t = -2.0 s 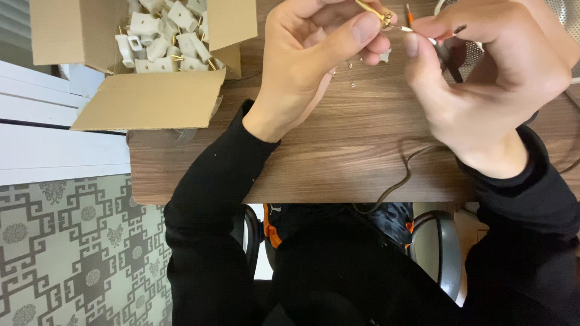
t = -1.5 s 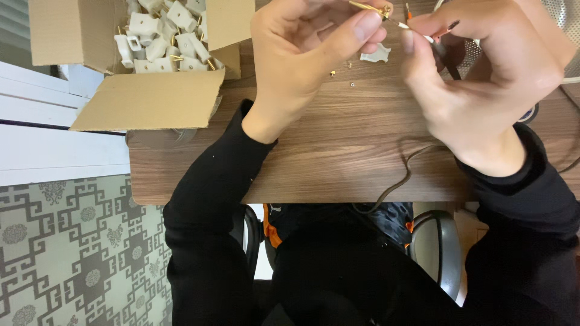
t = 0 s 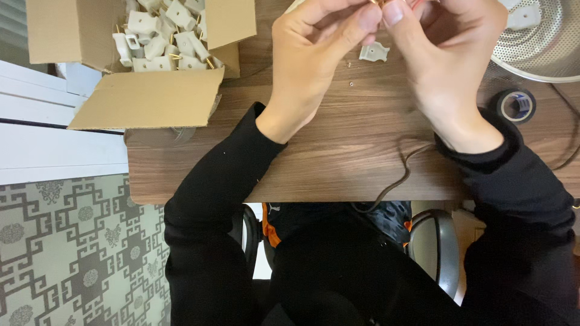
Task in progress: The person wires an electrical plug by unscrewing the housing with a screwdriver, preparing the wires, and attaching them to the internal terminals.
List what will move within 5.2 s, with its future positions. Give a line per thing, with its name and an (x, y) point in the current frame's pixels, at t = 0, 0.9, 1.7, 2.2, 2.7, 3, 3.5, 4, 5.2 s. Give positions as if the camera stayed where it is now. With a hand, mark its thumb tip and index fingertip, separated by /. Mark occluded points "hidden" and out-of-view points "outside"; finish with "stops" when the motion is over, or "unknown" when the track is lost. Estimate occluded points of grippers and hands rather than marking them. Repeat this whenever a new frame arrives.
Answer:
brass plug pin: (374, 3) (322, 100) (334, 99) (340, 93) stops
orange screwdriver: hidden (413, 50) (407, 58) (388, 78) (383, 81) (382, 79) (378, 78) (372, 74) (363, 71)
left hand: (373, 18)/outside (324, 99)/(321, 101) (331, 95)/(327, 99) (333, 87)/(330, 95) stops
right hand: outside/(406, 37) (403, 66)/(422, 43) (409, 63)/(412, 52) (390, 67)/(397, 74) (384, 69)/(392, 76) (376, 70)/(387, 78) (365, 73)/(391, 66) (378, 66)/(397, 72) (372, 69)/(373, 63)

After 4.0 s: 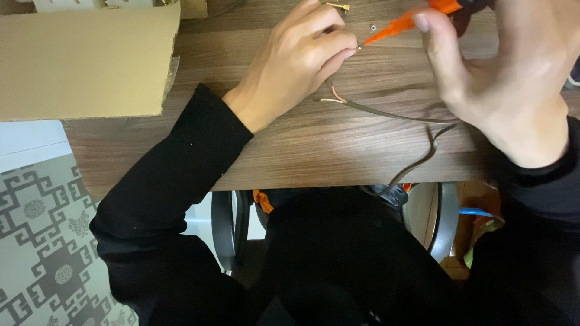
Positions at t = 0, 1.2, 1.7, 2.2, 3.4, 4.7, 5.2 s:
brass plug pin: (358, 48) (359, 46) (358, 47) (356, 48) (333, 52) stops
dark two-core electrical cable: (435, 136) (435, 136) (435, 136) (435, 136) (431, 157) (433, 146) (433, 146)
orange screwdriver: (413, 19) (406, 17) (408, 14) hidden (467, 53) stops
left hand: (349, 38)/(340, 52) (350, 39)/(341, 53) (352, 40)/(341, 52) (347, 41)/(340, 52) (328, 50)/(321, 52) (329, 44)/(322, 51) (328, 45)/(322, 51)
right hand: (425, 5)/(451, 15) (422, 13)/(423, 1) (441, 2)/(435, 9) (491, 15)/(504, 27) (358, 82)/(357, 76) (361, 55)/(362, 54) (362, 54)/(362, 55)

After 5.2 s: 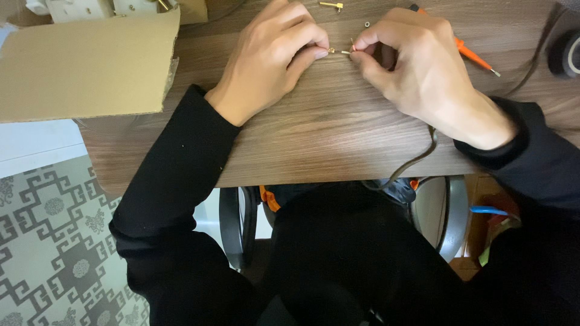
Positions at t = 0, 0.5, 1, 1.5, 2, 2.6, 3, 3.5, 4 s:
brass plug pin: (331, 50) (329, 49) (331, 51) (330, 52) (333, 58) stops
left hand: (324, 42)/(318, 48) (327, 45)/(321, 46) (330, 44)/(323, 51) (331, 48)/(323, 55) (334, 56)/(326, 61) (336, 59)/(328, 62) stops
right hand: (358, 50)/(358, 51) (356, 49)/(359, 51) (356, 50)/(359, 51) (356, 50)/(359, 53) (347, 53)/(349, 57) stops

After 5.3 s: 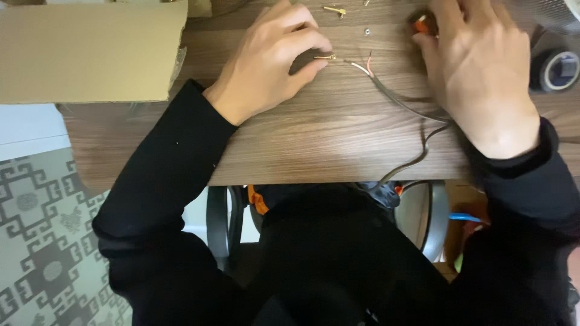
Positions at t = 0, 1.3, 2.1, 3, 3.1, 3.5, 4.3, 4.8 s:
orange screwdriver: (423, 25) (381, 40) (373, 32) (366, 41) (364, 46) (363, 43) (457, 4) (435, 15)
left hand: (326, 59)/(323, 52) (329, 49)/(326, 58) (330, 49)/(326, 57) (330, 49)/(326, 56) (330, 49)/(326, 56) (330, 49)/(325, 57) (334, 51)/(329, 55) (328, 39)/(323, 48)
right hand: (424, 37)/outside (395, 46)/outside (384, 23)/outside (370, 52)/(379, 19) (368, 51)/(378, 21) (383, 39)/(377, 23) (453, 1)/(444, 9) (413, 50)/(407, 27)

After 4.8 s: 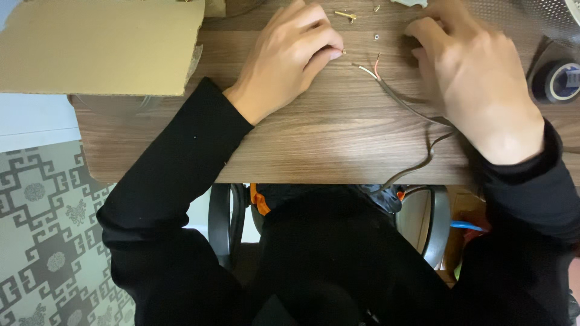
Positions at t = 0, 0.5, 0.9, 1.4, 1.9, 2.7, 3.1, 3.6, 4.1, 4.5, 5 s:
brass plug pin: (343, 52) (336, 50) (345, 52) (348, 51) (351, 58) (351, 59) (351, 61) (351, 65) stops
orange screwdriver: (445, 24) (427, 32) stops
left hand: (340, 43)/(333, 51) (340, 50)/(333, 49) (344, 45)/(337, 52) (345, 46)/(344, 51) (350, 53)/(347, 58) (351, 56)/(346, 60) (350, 55)/(344, 60) (349, 60)/(342, 65) stops
right hand: (421, 57)/(416, 34) (365, 85)/(387, 68) (383, 62)/(390, 57) (377, 58)/(382, 64) (374, 62)/(378, 65) (374, 62)/(377, 66) (370, 64)/(372, 69) (362, 64)/(365, 66) (360, 66)/(363, 72) stops

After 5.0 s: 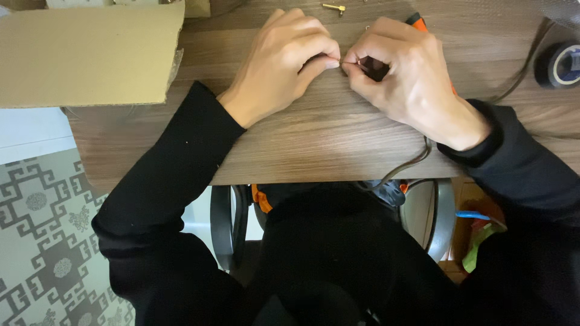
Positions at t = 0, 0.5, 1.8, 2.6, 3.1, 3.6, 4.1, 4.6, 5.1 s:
brass plug pin: (340, 61) (339, 61) (329, 37) (373, 4) outside outside outside (342, 13) (359, 39)
dark two-core electrical cable: (428, 146) (428, 145) (427, 139) (430, 134) (430, 134) (430, 134) (422, 155) (430, 148) (432, 144)
left hand: (338, 55)/(330, 62) (338, 54)/(330, 64) (324, 31)/(323, 41) (368, 19)/outside (345, 14)/outside outside (333, 5)/outside (346, 26)/outside (362, 47)/(367, 24)
right hand: (348, 58)/(351, 67) (347, 59)/(350, 66) (360, 63)/(361, 50) outside/(382, 4) (384, 14)/(386, 10) (385, 49)/(382, 38) (357, 65)/(366, 64) (373, 59)/(371, 64) (373, 62)/(380, 63)

